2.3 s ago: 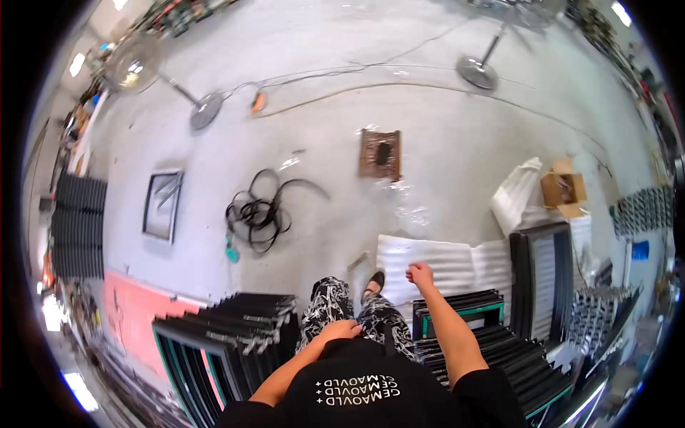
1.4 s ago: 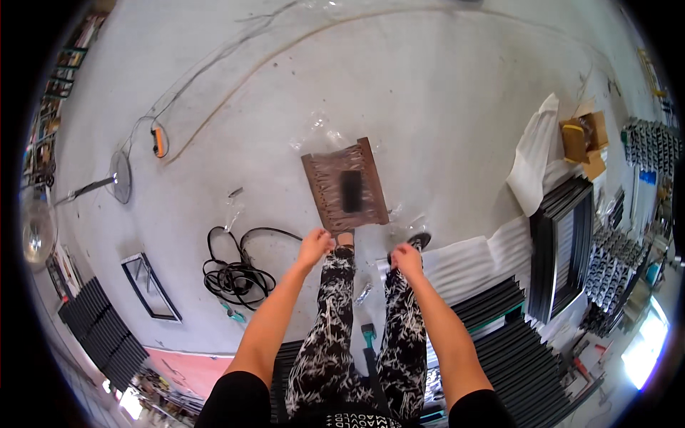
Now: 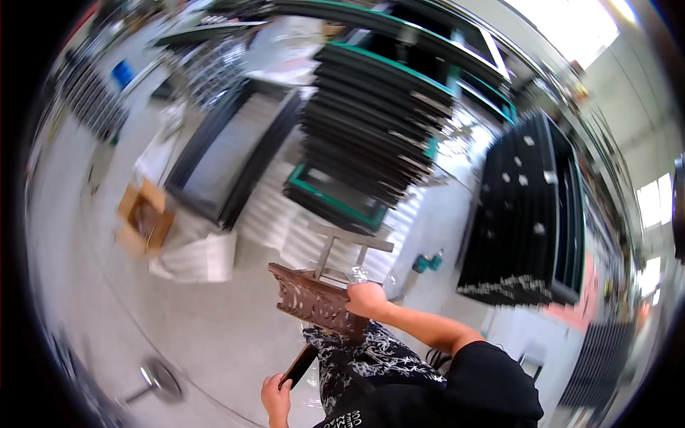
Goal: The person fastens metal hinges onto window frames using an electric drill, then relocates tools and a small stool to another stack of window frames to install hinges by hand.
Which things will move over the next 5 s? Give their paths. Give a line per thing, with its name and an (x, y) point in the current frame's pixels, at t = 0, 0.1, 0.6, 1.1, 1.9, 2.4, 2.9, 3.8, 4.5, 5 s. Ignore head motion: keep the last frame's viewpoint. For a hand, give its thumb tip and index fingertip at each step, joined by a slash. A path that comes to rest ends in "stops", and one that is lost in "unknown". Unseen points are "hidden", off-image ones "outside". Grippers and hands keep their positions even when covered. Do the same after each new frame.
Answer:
small wooden folding stool with woven brown seat: (319, 300) (350, 301) (447, 336) (502, 292) (532, 161) (558, 106) (545, 83) (543, 114) (524, 122) (512, 124)
black smartphone: (300, 366) (294, 356) (361, 322) (446, 297) (478, 204) (492, 155) (510, 117) (524, 85) (527, 109) (522, 127)
left hand: (289, 381)/(283, 376) (281, 371)/(276, 366) (344, 327)/(342, 320) (440, 299)/(436, 293) (479, 203)/(477, 206) (486, 156)/(483, 158) (510, 112)/(508, 114) (517, 83)/(515, 83) (520, 106)/(519, 108) (513, 123)/(512, 125)
right hand: (353, 305)/(357, 301) (380, 311)/(384, 308) (468, 368)/(472, 363) (516, 325)/(513, 324) (552, 186)/(549, 187) (567, 130)/(566, 129) (555, 99)/(553, 100) (545, 109)/(545, 109) (524, 114)/(521, 116) (515, 114)/(512, 115)

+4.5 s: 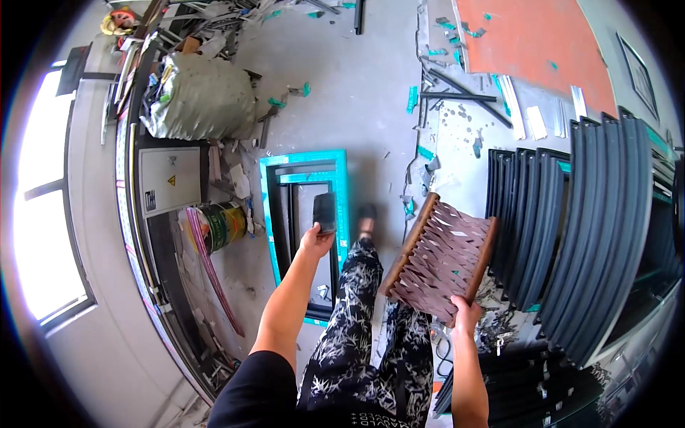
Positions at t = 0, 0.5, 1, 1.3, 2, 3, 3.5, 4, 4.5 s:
small wooden folding stool with woven brown seat: (441, 259) (429, 256) (409, 253) (421, 259) (427, 292) (402, 281) (419, 277) hidden hidden
black smartphone: (324, 213) (335, 160) (343, 163) (343, 163) (343, 163) hidden hidden hidden hidden
left hand: (316, 222)/(324, 222) (330, 178)/(335, 178) (331, 196)/(331, 199) (359, 233)/(357, 235) (320, 358)/(310, 347) (399, 312)/(389, 306) (420, 327)/(422, 323) (423, 405)/(416, 418) (459, 416)/(456, 416)
right hand: (454, 298)/(457, 295) (431, 289)/(436, 292) (409, 283)/(408, 291) (416, 289)/(416, 292) (412, 301)/(410, 303) (399, 275)/(396, 275) (398, 276)/(398, 277) (403, 276)/(404, 277) (464, 248)/(462, 247)

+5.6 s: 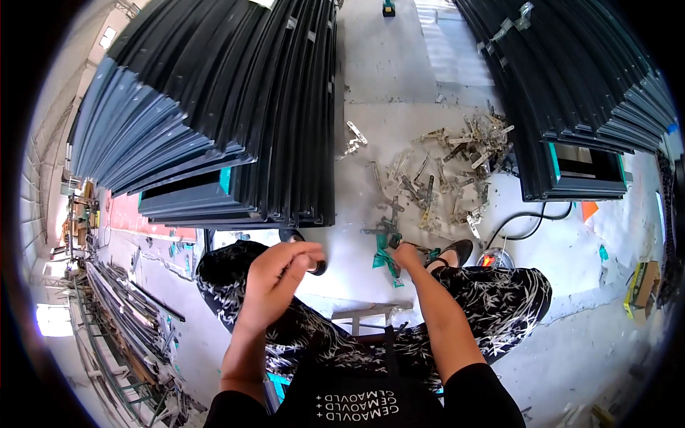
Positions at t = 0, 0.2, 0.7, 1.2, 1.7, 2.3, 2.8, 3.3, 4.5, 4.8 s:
metal window hinge: hidden (390, 210) (389, 209) (380, 242) (369, 256) (345, 223) (350, 214) (353, 210) (358, 205) (353, 209)
left hand: (303, 261)/(312, 253) (311, 250)/(312, 242) (336, 268)/(335, 264) (337, 251)/(343, 251) (311, 265)/(313, 258) (205, 217)/(218, 213) (191, 242)/(199, 238) (182, 249)/(191, 245) unknown
right hand: (390, 257)/(392, 258) (399, 239)/(403, 238) (389, 219)/(392, 221) (385, 235)/(383, 237) (378, 257)/(382, 253) (357, 227)/(354, 227) (349, 232)/(350, 231) (353, 235)/(353, 234) (350, 238)/(351, 234) (335, 237)/(336, 235)

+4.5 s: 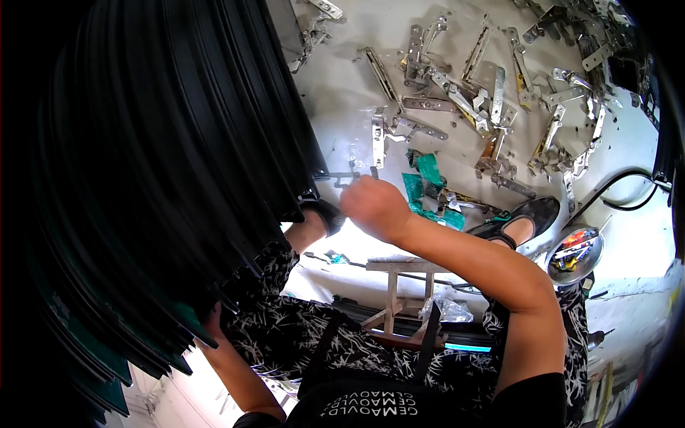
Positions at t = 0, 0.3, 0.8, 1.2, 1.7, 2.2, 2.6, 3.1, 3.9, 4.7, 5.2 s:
metal window hinge: (348, 175) (341, 176) (337, 180) (341, 179) (325, 183) (348, 176) stops
metal window hinge: (389, 134) (389, 134) (389, 134) (389, 134) (389, 134) (389, 134) (391, 122) (408, 128) (322, 200) (310, 220) (318, 217)
right hand: (356, 209)/(355, 205) (334, 208)/(335, 204) (330, 227)/(334, 224) (351, 206)/(355, 179) (337, 210)/(341, 192) (363, 189)/(368, 190) (372, 158)/(372, 153) (439, 123)/(433, 113) (353, 206)/(351, 202) (329, 227)/(329, 218) (345, 251)/(335, 243)

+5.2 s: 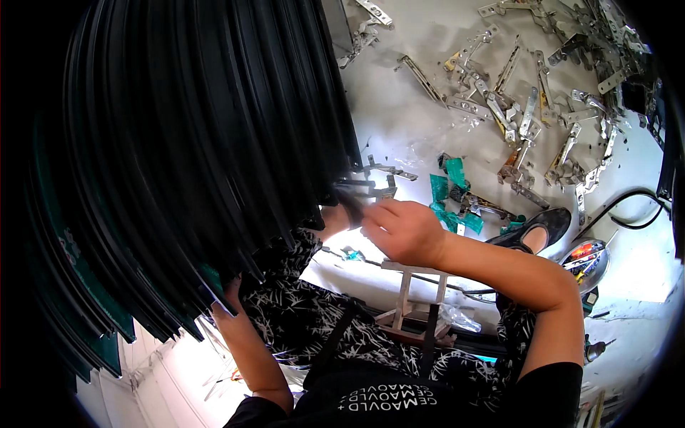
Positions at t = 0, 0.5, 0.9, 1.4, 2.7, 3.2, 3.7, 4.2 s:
metal window hinge: (359, 195) (346, 201) (339, 192) (369, 187) (485, 102) stops
metal window hinge: (514, 120) (514, 120) (514, 120) (514, 120) (426, 173) (414, 310) (376, 364) (395, 312)
right hand: (375, 234)/(368, 224) (367, 207)/(368, 202) (338, 226)/(342, 222) (398, 209)/(401, 209) (435, 167)/(432, 158) (392, 261)/(410, 278) (324, 344)/(364, 341) (369, 315)/(379, 298)

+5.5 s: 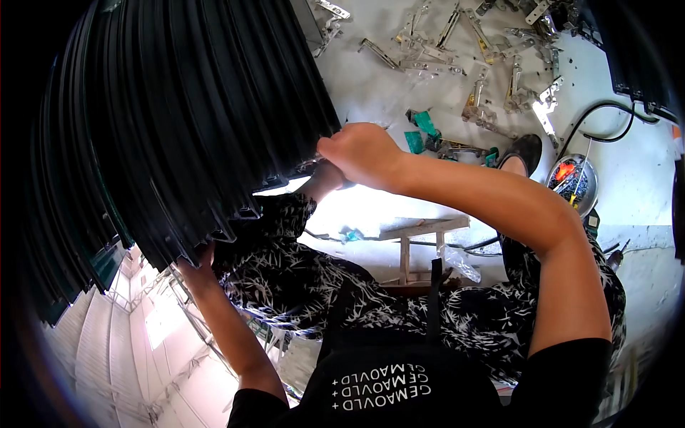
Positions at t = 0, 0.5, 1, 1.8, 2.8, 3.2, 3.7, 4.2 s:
metal window hinge: (310, 163) (312, 162) (313, 161) (326, 147) (332, 145) (329, 145) (336, 147) (341, 140)
right hand: (337, 168)/(338, 155) (338, 160)/(335, 154) (342, 163)/(340, 154) (336, 168)/(338, 160) (295, 191)/(291, 188) (335, 181)/(341, 176) (335, 174)/(335, 173) (309, 187)/(310, 185)

